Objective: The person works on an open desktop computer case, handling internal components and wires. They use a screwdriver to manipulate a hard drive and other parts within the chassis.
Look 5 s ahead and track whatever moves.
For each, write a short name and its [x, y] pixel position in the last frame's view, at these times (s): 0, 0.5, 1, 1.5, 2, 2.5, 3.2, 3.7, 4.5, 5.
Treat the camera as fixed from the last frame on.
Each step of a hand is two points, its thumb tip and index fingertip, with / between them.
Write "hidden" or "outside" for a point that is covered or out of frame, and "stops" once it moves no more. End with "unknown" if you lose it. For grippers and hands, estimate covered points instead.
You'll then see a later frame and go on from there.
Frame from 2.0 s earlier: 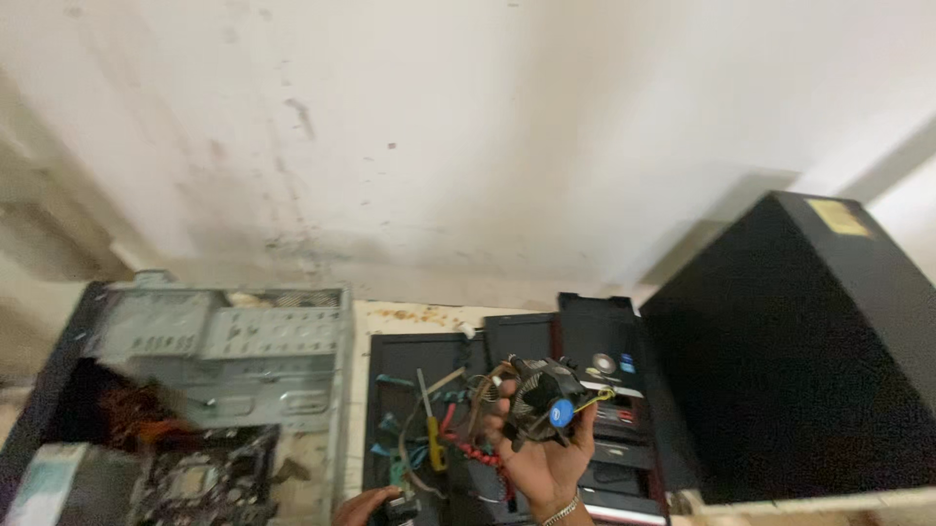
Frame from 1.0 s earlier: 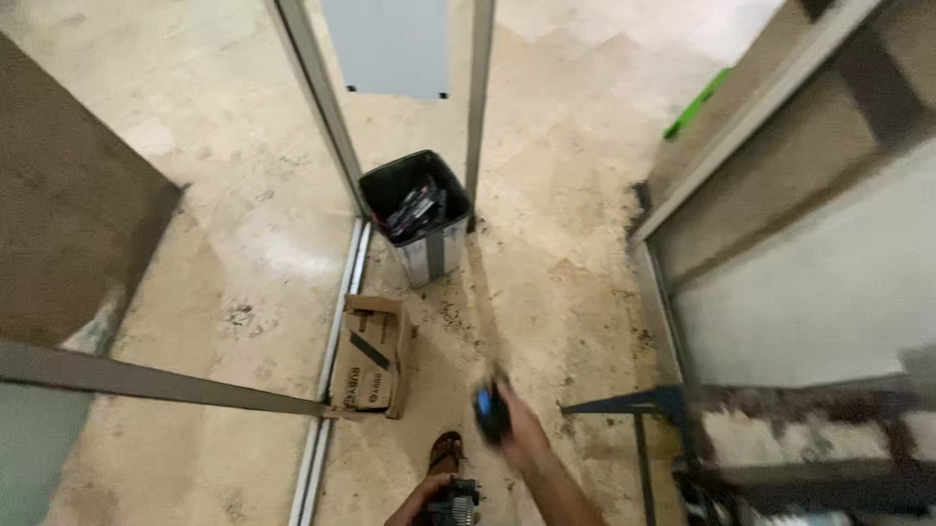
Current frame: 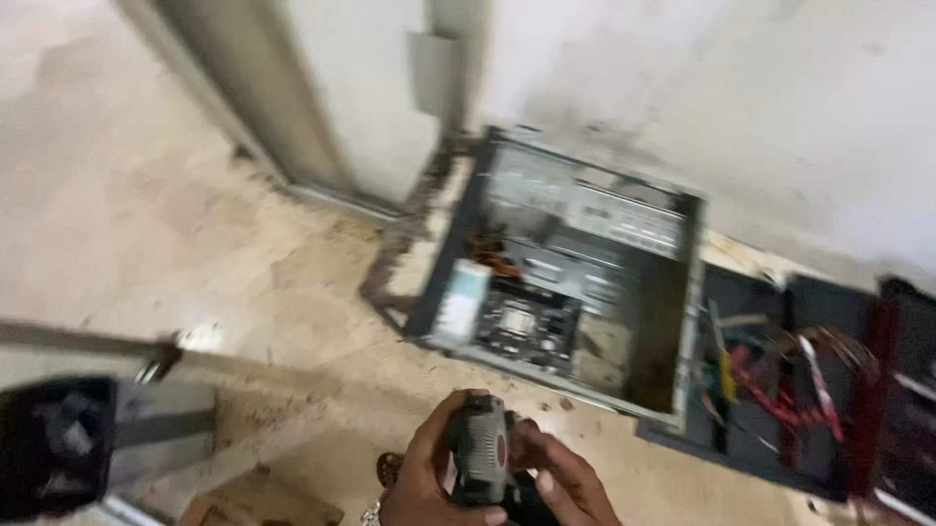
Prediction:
CPU cooler with round finned heatsink: [483, 453] [641, 421] [592, 374] [570, 327] [609, 326] [557, 306] [516, 307] [503, 300] stops
left hand: [502, 505]/[484, 404] [643, 464]/[634, 364] [549, 349]/[588, 338] [607, 328]/[574, 270] [509, 299]/[523, 267] [461, 270]/[462, 239] [462, 276]/[460, 249] [454, 268]/[452, 249] [456, 270]/[455, 251] [459, 276]/[457, 253]
right hand: [536, 472]/[508, 439] [636, 449]/[628, 395] [571, 355]/[585, 337] [614, 343]/[599, 324] [621, 357]/[627, 303] [551, 350]/[549, 271] [511, 344]/[520, 286] [501, 331]/[508, 287] [496, 334]/[511, 291] [493, 342]/[510, 292]

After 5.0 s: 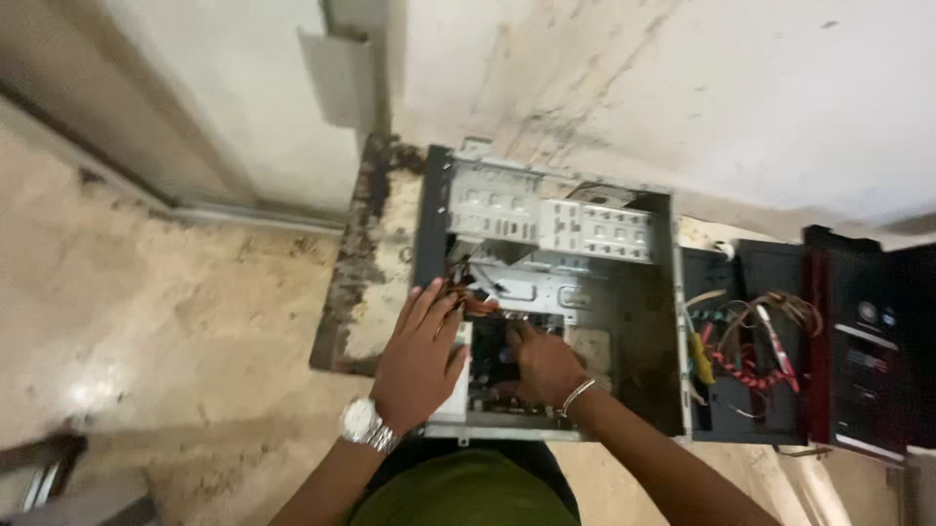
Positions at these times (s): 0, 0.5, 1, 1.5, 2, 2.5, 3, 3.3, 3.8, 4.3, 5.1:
CPU cooler with round finned heatsink: [507, 355] [526, 363] [508, 373] [508, 370] [501, 363] stops
left hand: [471, 353]/[463, 324] [509, 388]/[539, 344] [507, 357]/[500, 357] [511, 357]/[515, 353] [499, 362]/[521, 342] [524, 334]/[536, 308] [492, 345]/[496, 323] [474, 342]/[478, 324] [477, 342]/[481, 331] [467, 337]/[473, 331] [468, 342]/[474, 333]
right hand: [501, 401]/[511, 341] [564, 388]/[572, 383] [546, 412]/[551, 415] [553, 409]/[548, 411] [565, 413]/[555, 410] [565, 417]/[556, 414] [560, 419]/[559, 423] [543, 417]/[542, 417] [536, 408]/[527, 403] [509, 401]/[512, 400] [492, 397]/[488, 387]

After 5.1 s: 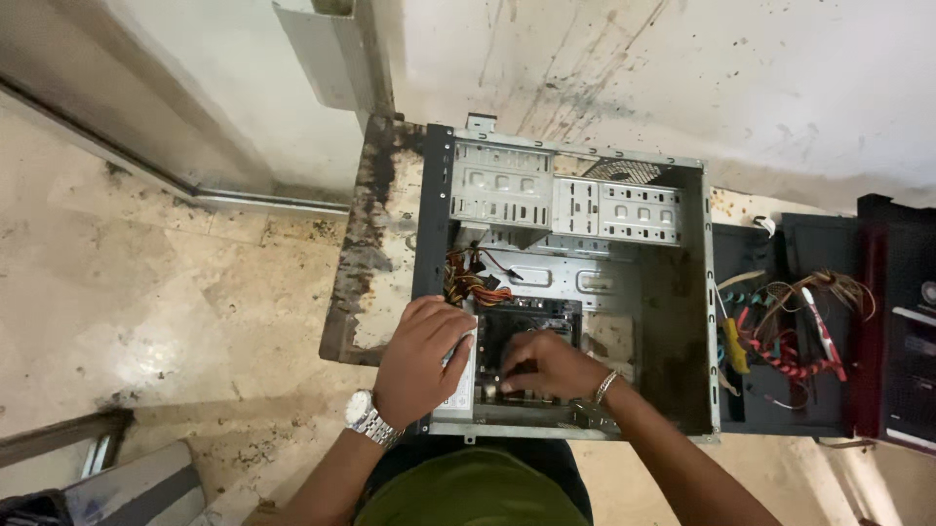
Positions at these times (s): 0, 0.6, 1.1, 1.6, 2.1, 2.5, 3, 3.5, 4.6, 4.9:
left hand: [472, 340]/[479, 330] [467, 341]/[478, 332] [466, 340]/[476, 334] [466, 339]/[475, 335] [465, 339]/[473, 334] [462, 341]/[470, 338] [461, 338]/[469, 332] [463, 340]/[471, 336] [521, 349]/[500, 352] [510, 354]/[489, 351]
right hand: [502, 393]/[499, 381] [545, 366]/[492, 348] [537, 383]/[527, 320] [508, 380]/[515, 321] [511, 382]/[517, 320] [509, 389]/[520, 318] [508, 390]/[519, 320] [507, 390]/[517, 324] [568, 353]/[552, 343] [571, 346]/[566, 349]

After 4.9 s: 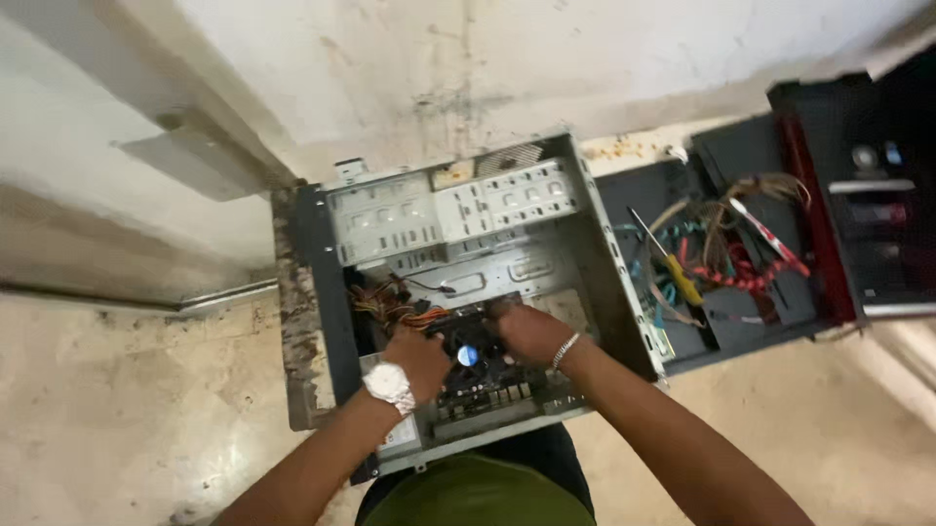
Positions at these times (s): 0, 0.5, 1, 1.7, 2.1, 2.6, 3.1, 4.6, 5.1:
left hand: [452, 367]/[433, 371] [419, 354]/[422, 354] [366, 398]/[379, 384] [390, 398]/[391, 387] [442, 407]/[414, 414] [445, 401]/[426, 397] [398, 406]/[385, 385] [335, 473]/[330, 446] outside
right hand: [500, 341]/[500, 344] [482, 343]/[476, 342] [421, 386]/[422, 380] [427, 387]/[419, 388] [439, 381]/[435, 384] [435, 396]/[427, 393] [427, 399]/[422, 402] [441, 382]/[427, 401] [427, 401]/[421, 406]

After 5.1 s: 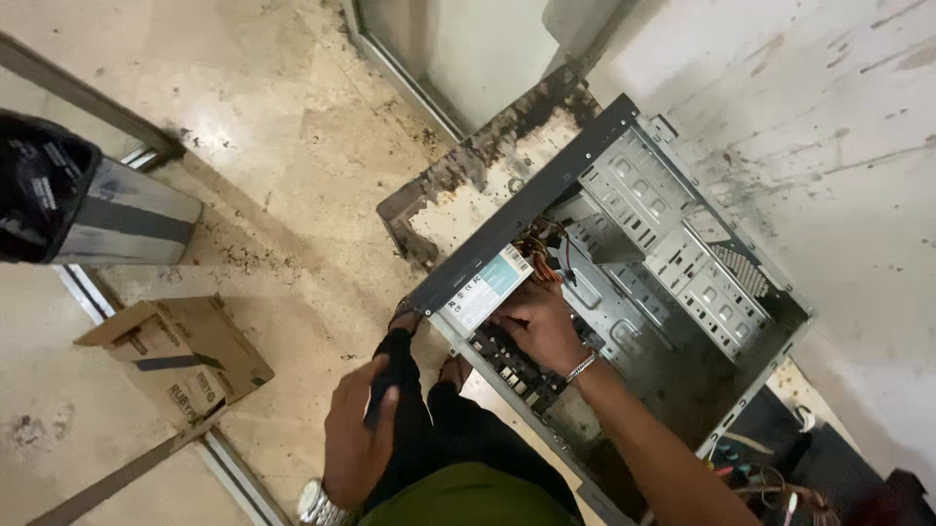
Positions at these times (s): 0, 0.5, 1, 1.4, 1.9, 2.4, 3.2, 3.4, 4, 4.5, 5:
bundle of multicolored power supply wires: [544, 248] [544, 248] [544, 248] [544, 248] [544, 248] [544, 248] [544, 248] [544, 248] [564, 271] stops
left hand: [395, 396]/[386, 363] [415, 435]/[404, 406] [425, 444]/[407, 410] [426, 454]/[405, 419] [428, 459]/[406, 423] [439, 457]/[417, 417] [490, 426]/[496, 401] [531, 416]/[540, 393] [526, 282]/[560, 269] [561, 243]/[559, 241] [552, 231]/[549, 243]
right hand: [495, 325]/[488, 322] [500, 326]/[486, 327] [495, 330]/[475, 322] [493, 328]/[477, 326] [494, 326]/[489, 330] [497, 325]/[496, 329] [631, 471]/[634, 457] [646, 516]/[646, 512] [611, 503]/[626, 516] [614, 489]/[618, 499] [622, 482]/[616, 498]

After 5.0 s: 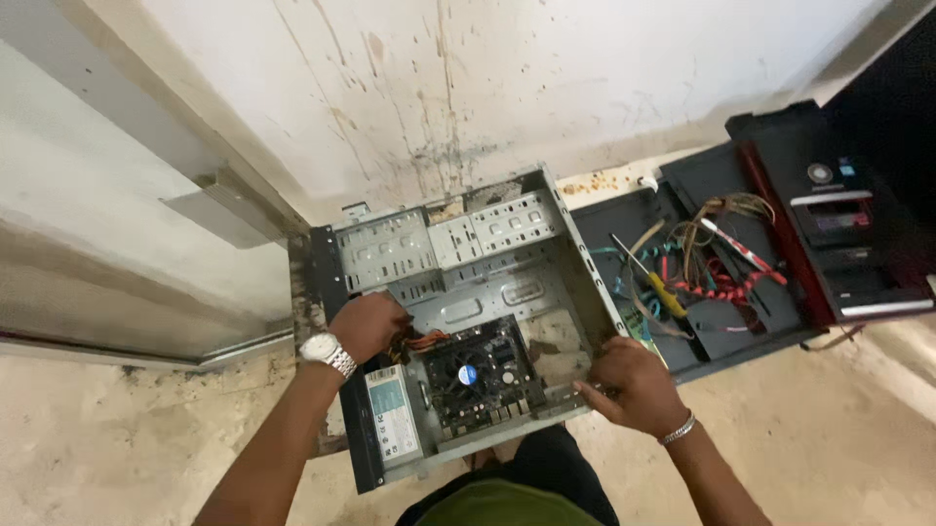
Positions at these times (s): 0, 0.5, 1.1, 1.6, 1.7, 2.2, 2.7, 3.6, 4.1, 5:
bundle of multicolored power supply wires: [411, 338] [420, 331] [391, 328] [402, 325] [402, 326] [416, 318] stops
left hand: [383, 329]/[392, 334] [402, 322]/[419, 317] [342, 489]/[346, 476] [416, 406]/[405, 390] [422, 385]/[412, 368] [402, 328]/[409, 331] [407, 339]/[408, 339] [429, 327]/[432, 359] [424, 334]/[427, 351] [426, 337]/[411, 342]
right hand: [575, 391]/[593, 398] [557, 400]/[555, 389] [404, 342]/[425, 339] [434, 322]/[437, 325] [436, 317]/[436, 320] [432, 309]/[418, 313] [429, 312]/[412, 308] [438, 307]/[437, 311] [431, 283]/[426, 289] [441, 291]/[437, 291]

